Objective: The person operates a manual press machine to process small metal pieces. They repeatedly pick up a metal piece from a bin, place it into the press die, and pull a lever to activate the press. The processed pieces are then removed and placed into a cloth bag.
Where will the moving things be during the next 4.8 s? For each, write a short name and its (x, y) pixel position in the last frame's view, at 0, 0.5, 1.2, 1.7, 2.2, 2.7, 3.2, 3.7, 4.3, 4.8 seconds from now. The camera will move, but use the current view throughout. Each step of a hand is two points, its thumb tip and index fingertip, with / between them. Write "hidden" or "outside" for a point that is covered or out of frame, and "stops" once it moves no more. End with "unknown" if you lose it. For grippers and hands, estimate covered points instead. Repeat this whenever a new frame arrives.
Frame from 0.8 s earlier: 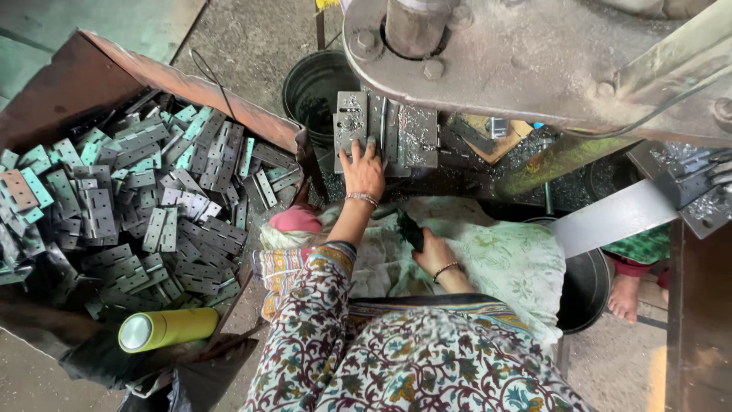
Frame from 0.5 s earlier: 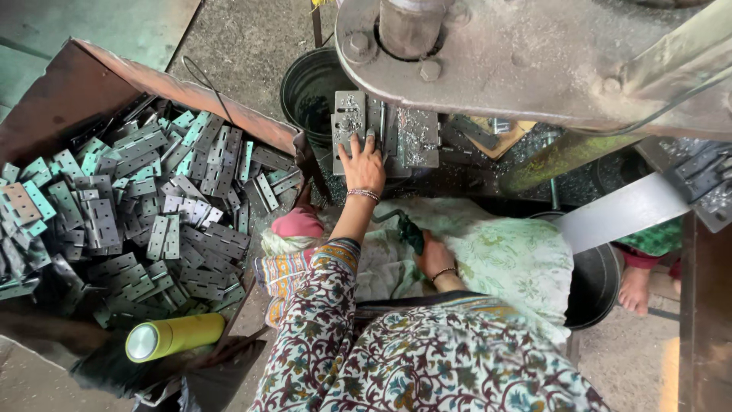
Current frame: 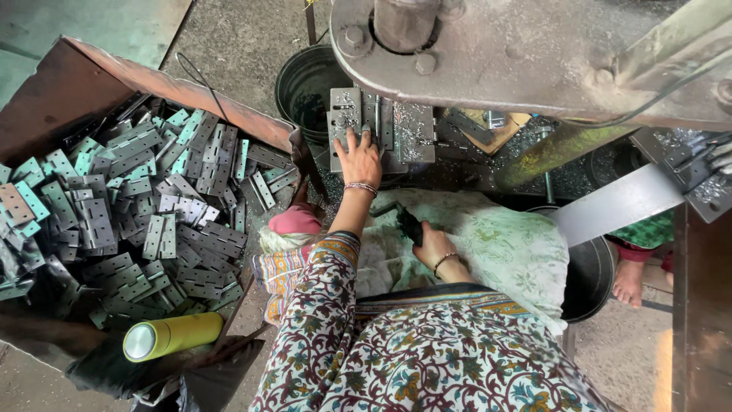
steel hinge: (376, 124) (380, 121) (379, 116) (378, 117) (378, 116) (360, 148) (382, 148) (383, 159) (387, 145) (382, 137)
left hand: (373, 154)/(371, 148) (374, 154)/(373, 147) (371, 143)/(371, 136) (370, 129)/(370, 123) (370, 135)/(369, 128) (365, 180)/(365, 173) (371, 160)/(363, 149) (356, 160)/(359, 154) (386, 161)/(377, 143) (387, 159)/(377, 153)
right hand: (416, 248)/(423, 228) (414, 246)/(421, 227) (409, 249)/(418, 231) (408, 252)/(418, 230) (414, 252)/(422, 230) (410, 244)/(419, 228) (411, 238)/(415, 223) (408, 167)/(415, 157) (400, 177)/(397, 162) (418, 249)/(426, 225)

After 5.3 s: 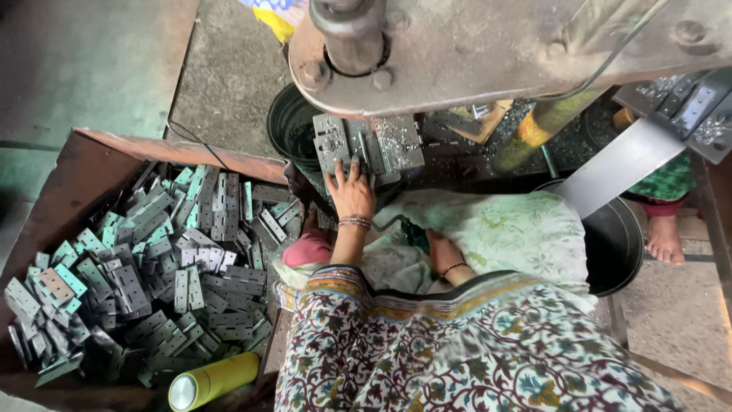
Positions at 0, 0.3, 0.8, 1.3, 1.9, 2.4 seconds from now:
steel hinge: (365, 151) (363, 143) (362, 139) stops
left hand: (370, 174)/(362, 171) (368, 163)/(360, 162) (361, 166)/(358, 158) (362, 154)/(356, 154) (362, 150)/(355, 148) (363, 156)/(354, 150)

